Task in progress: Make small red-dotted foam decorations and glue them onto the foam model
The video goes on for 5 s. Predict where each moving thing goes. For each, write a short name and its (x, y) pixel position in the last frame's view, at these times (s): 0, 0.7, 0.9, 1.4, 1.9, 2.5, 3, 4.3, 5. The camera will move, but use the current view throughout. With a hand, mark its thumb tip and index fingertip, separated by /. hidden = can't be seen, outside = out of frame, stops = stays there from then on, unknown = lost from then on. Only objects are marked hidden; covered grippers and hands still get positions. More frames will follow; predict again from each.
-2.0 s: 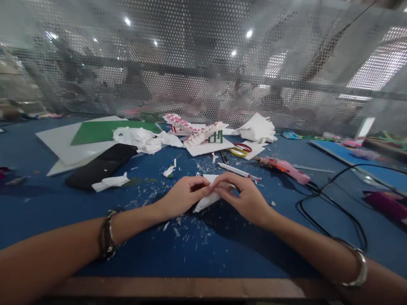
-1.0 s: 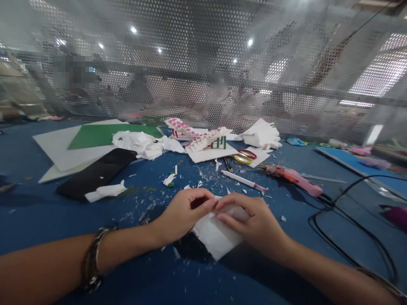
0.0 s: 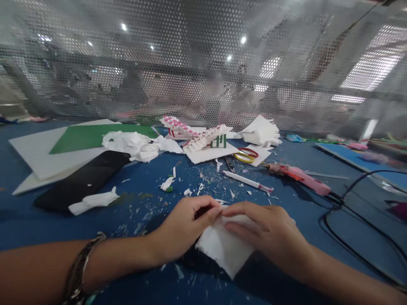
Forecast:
flat white tissue sheet: (228, 242) (226, 244) (226, 246) (170, 148) (168, 173) stops
crumpled white tissue piece: (94, 202) (94, 202) (94, 202) (94, 202) (91, 201) (242, 190) (231, 203) (245, 222) (230, 208)
left hand: (223, 210)/(224, 222) (226, 215)/(220, 231) (226, 217)/(220, 233) (143, 135)/(144, 134) (115, 192)/(111, 196) (253, 204)/(245, 191) (240, 206)/(228, 204) (242, 221)/(241, 204) (237, 197)/(228, 202)
right hand: (227, 224)/(220, 219) (229, 221)/(225, 225) (231, 223)/(227, 226) (238, 209)/(229, 197) (234, 222)/(223, 214) (239, 200)/(240, 206) (247, 193)/(248, 201) (266, 193)/(262, 201) (259, 193)/(259, 169)

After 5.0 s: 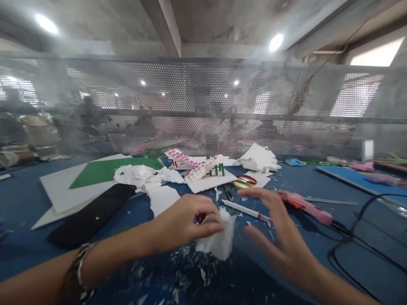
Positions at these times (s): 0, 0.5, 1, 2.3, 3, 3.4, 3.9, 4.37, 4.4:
crumpled white tissue piece: (219, 236) (230, 239) (232, 242) (244, 237) (234, 247) (230, 250) (233, 233) (226, 245) (225, 248)
left hand: (225, 225)/(219, 232) (228, 220)/(216, 216) (234, 224)/(226, 230) (212, 202)/(212, 186) (226, 225)/(223, 223) (226, 225)/(220, 230) (227, 227)/(223, 226) (215, 245)/(210, 262) (215, 247)/(210, 262)
right hand: (246, 221)/(244, 198) (242, 234)/(233, 228) (237, 234)/(227, 229) (232, 224)/(238, 235) (229, 232)/(239, 245) (232, 244)/(222, 235) (235, 238)/(228, 218) (238, 244)/(234, 247) (238, 250)/(232, 249)

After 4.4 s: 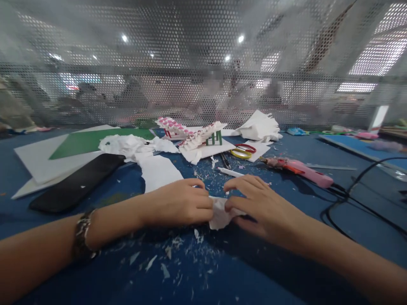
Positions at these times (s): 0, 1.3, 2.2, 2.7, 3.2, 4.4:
crumpled white tissue piece: (220, 213) (219, 208) (224, 214) (224, 214) (230, 214) (232, 211)
left hand: (209, 211)/(205, 224) (207, 217)/(215, 217) (223, 198)/(224, 206) (225, 206)/(227, 209) (224, 201)/(224, 206) (221, 195)/(224, 197)
right hand: (233, 213)/(227, 213) (221, 223)/(219, 222) (227, 205)/(220, 203) (227, 202)/(228, 206) (228, 198)/(229, 204) (233, 198)/(231, 200)

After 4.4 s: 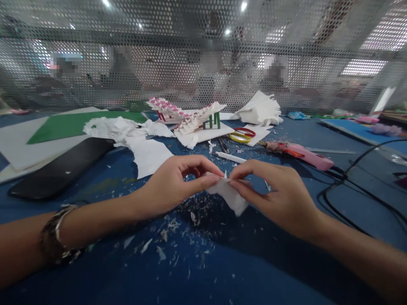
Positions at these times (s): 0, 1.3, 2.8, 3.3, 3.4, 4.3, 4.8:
crumpled white tissue piece: (230, 194) (215, 182) (214, 182) (213, 180) (212, 180) (215, 178) (211, 201)
left hand: (219, 178)/(221, 180) (209, 217)/(209, 218) (208, 217)/(207, 209) (206, 202)/(206, 207) (207, 200)/(206, 206) (215, 209)/(209, 200) (213, 203)/(212, 204)
right hand: (232, 182)/(229, 184) (222, 215)/(220, 216) (218, 208)/(215, 210) (218, 205)/(217, 209) (216, 205)/(217, 208) (216, 202)/(214, 203) (224, 190)/(219, 177)

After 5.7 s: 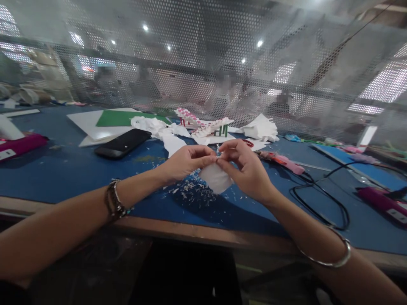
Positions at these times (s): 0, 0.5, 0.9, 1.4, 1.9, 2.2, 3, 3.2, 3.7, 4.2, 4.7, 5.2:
right hand: (217, 162)/(219, 153) (219, 161)/(218, 156) (218, 165)/(213, 158) (219, 163)/(216, 165) (219, 164)/(220, 167) (219, 163)/(222, 165) (220, 159)/(221, 162) (220, 162)/(221, 162) (220, 162)/(222, 164) (221, 162)/(226, 166) (222, 164)/(221, 157) (219, 168)/(216, 162)

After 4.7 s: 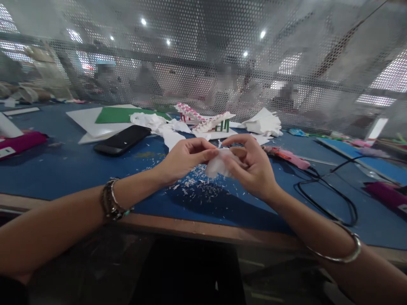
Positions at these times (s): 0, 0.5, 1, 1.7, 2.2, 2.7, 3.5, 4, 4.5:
crumpled white tissue piece: (219, 164) (216, 166) (215, 169) (215, 168) (219, 167) (219, 170) (218, 170) (222, 168) (235, 175)
left hand: (220, 153)/(216, 157) (217, 154)/(214, 158) (218, 159)/(218, 162) (220, 161)/(221, 160) (219, 154)/(220, 148) (219, 156)/(218, 158) (218, 157)/(218, 156) (218, 153)/(215, 153) (221, 160)/(219, 159)
right hand: (223, 159)/(222, 152) (220, 163)/(217, 157) (220, 160)/(220, 162) (221, 158)/(224, 162) (222, 155)/(224, 159) (220, 159)/(222, 161) (219, 158)/(221, 160) (225, 155)/(215, 159) (217, 169)/(217, 165)

